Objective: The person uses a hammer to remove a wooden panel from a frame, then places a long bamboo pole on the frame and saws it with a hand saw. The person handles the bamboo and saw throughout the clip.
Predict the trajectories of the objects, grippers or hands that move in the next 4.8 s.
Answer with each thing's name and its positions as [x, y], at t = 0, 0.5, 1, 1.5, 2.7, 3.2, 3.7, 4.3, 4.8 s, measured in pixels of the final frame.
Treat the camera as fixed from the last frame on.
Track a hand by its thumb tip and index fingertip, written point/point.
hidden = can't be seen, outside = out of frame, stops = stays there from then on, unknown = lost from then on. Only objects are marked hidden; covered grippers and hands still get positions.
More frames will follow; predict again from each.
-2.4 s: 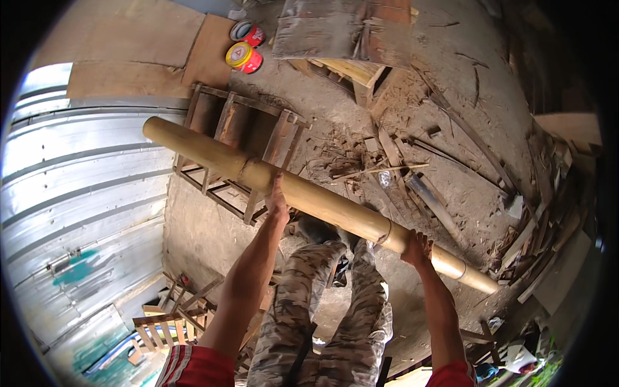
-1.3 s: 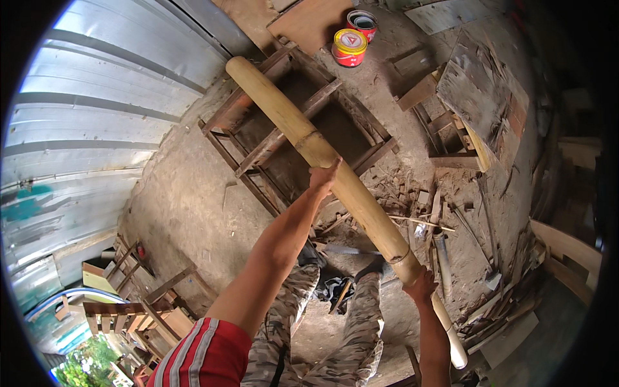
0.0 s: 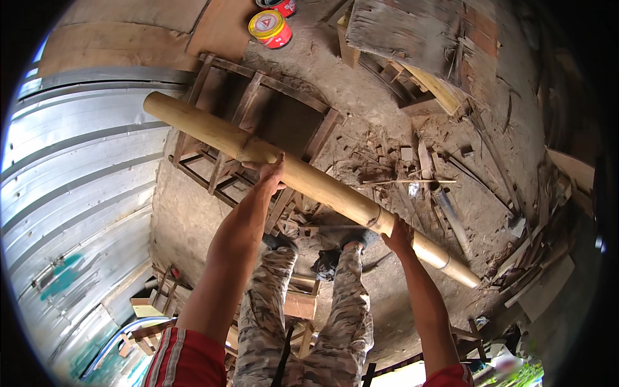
long bamboo pole: [324, 189] [323, 186] [291, 166] [271, 167] [297, 186] [287, 180] [283, 173] [275, 171] [281, 173]
left hand: [280, 152]/[264, 160] [287, 151]/[266, 163] [250, 159]/[233, 148] [193, 109]/[158, 108] [201, 107]/[185, 108] [215, 112]/[187, 115] [211, 114]/[187, 117] [209, 116]/[184, 121] [213, 119]/[188, 123]
right hand: [382, 236]/[396, 213] [345, 219]/[366, 200] [303, 186]/[321, 160] [307, 196]/[323, 166] [327, 213]/[330, 183] [332, 215]/[335, 183] [335, 212]/[338, 180] [313, 205]/[314, 168] [321, 206]/[318, 167]

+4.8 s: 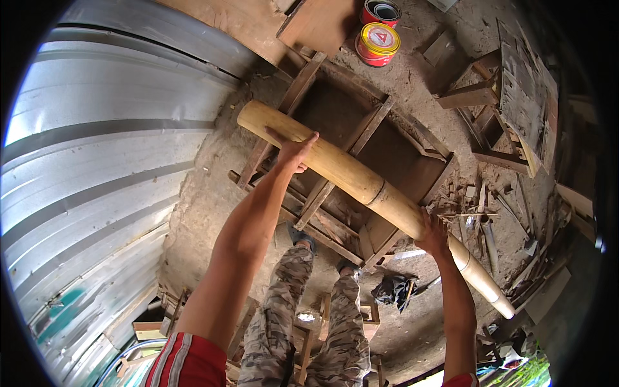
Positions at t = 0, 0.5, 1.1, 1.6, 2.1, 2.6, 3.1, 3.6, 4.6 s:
long bamboo pole: [402, 213] [410, 217] [414, 222] [414, 225] [414, 230] [428, 236] [429, 240] [427, 232] [428, 231]
hand saw with wooden handle: [404, 255] [404, 255] [404, 255] [404, 255] [404, 255] [404, 255] [404, 255] [404, 255] [404, 296]
left hand: [318, 136]/[268, 133] [318, 131]/[267, 129] [299, 124]/[257, 115] [318, 143]/[301, 110] [316, 157]/[320, 130] [378, 222]/[408, 192] [373, 217]/[402, 189] [397, 227]/[416, 197] [403, 219]/[411, 190]
right hand: [417, 242]/[425, 206] [397, 235]/[420, 205] [394, 229]/[415, 204] [388, 225]/[412, 199] [377, 224]/[397, 194] [378, 226]/[399, 195] [381, 225]/[413, 207] [359, 258]/[369, 258] [377, 308]/[375, 308]

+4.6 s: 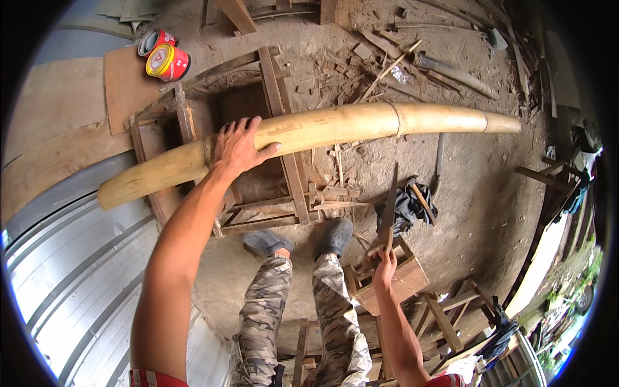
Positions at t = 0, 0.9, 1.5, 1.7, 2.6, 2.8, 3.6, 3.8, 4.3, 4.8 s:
hand saw with wooden handle: [390, 213] [345, 158] [379, 79] [369, 74] [368, 66] [368, 70] [366, 74] [336, 128] [293, 160] [289, 160]
left hand: [275, 145]/[256, 117] [285, 150]/[260, 120] [279, 154]/[260, 121] [279, 156]/[260, 124] [282, 158]/[260, 128] [282, 158]/[261, 127] [280, 155]/[262, 125] [277, 152]/[259, 126] [302, 130]/[281, 120] [299, 127]/[278, 120]
right hand: [382, 248]/[380, 250] [342, 236]/[346, 250] [357, 151]/[376, 131] [358, 151]/[375, 128] [358, 145]/[375, 121] [357, 145]/[375, 122] [357, 144]/[374, 133] [340, 196]/[347, 192] [316, 249]/[321, 246] [318, 247]/[333, 233]

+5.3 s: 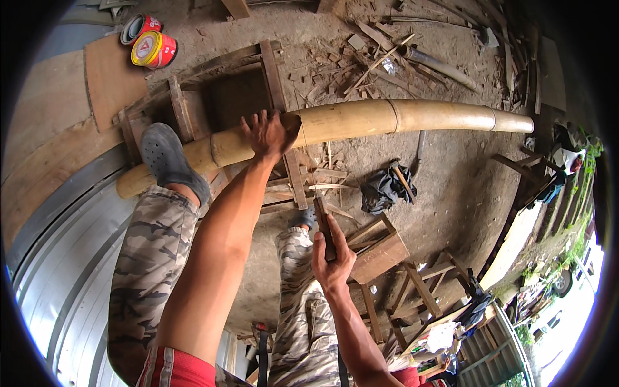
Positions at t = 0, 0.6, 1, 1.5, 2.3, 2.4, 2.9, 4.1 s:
long bamboo pole: [324, 123] [326, 123] [322, 117] [313, 116] [317, 124] [316, 124] [340, 147] [340, 147]
hand saw with wooden handle: [313, 179] [311, 156] [313, 153] [372, 210] [363, 215] [372, 218] [409, 129] [455, 86]
left hand: [296, 123]/[274, 113] [293, 123]/[276, 110] [293, 124]/[274, 110] [295, 118]/[277, 112] [308, 129]/[294, 113] [304, 134]/[292, 117] [259, 70]/[262, 76] outside
right hand: [320, 236]/[332, 216] [315, 198]/[325, 180] [316, 193]/[325, 177] [368, 274]/[378, 260] [374, 237]/[379, 229] [384, 237]/[389, 229] [391, 166]/[391, 158] [449, 91]/[447, 86]

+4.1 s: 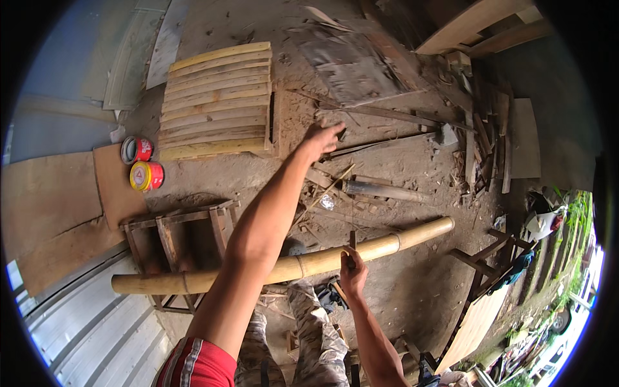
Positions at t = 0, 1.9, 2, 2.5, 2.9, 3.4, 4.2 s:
long bamboo pole: [309, 264] [283, 281] [283, 280] [269, 232] [277, 164] [439, 23] [362, 117]
hand saw with wooden handle: [352, 248] [290, 261] [292, 260] [244, 228] [243, 175] hidden hidden
weathered plywood panel: [356, 63] [366, 78] stops
left hand: [340, 124]/[328, 122] [217, 293]/[211, 285] [214, 294]/[209, 286] [182, 278]/[166, 261] [74, 253]/[72, 195] unknown
right hand: [342, 255]/[344, 249] [308, 284]/[299, 257] [310, 287]/[299, 259] [278, 301]/[256, 239] [269, 298]/[241, 163] unknown

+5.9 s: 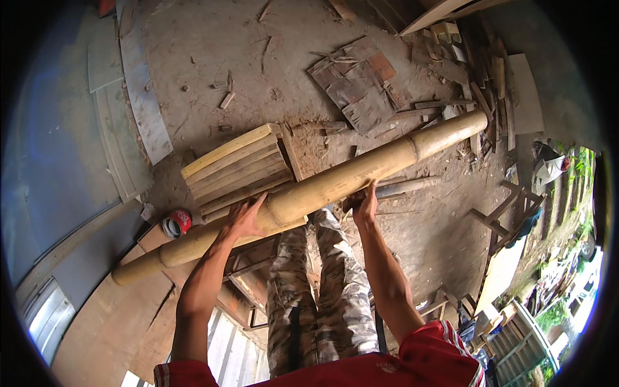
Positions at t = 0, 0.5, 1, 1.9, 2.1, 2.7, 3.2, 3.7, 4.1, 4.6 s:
long bamboo pole: [295, 202] [293, 199] [291, 198] [293, 184] [292, 182] [305, 173] [306, 169] stops
hand saw with wooden handle: [354, 201] hidden hidden [362, 181] [375, 186] [419, 202] [386, 194] [362, 207] [387, 199] [376, 199]
small bamboo-slat table: [244, 181] [245, 177] [246, 179] [267, 172] stops
left hand: [263, 235]/[264, 190] [260, 234]/[260, 190] [260, 230]/[260, 185] [262, 218]/[258, 177] [263, 216]/[257, 175] [315, 184]/[301, 157] [330, 154]/[317, 140] [329, 154]/[314, 138] [337, 159]/[319, 135] [325, 148]/[310, 134]
right hand: [375, 183]/[360, 184] [296, 195]/[299, 185] [301, 189]/[302, 179] [357, 181]/[355, 184] [378, 182]/[372, 185] [423, 220]/[423, 215] [404, 248]/[410, 232] [382, 257]/[390, 239] [398, 252]/[402, 238] [391, 247]/[397, 231]

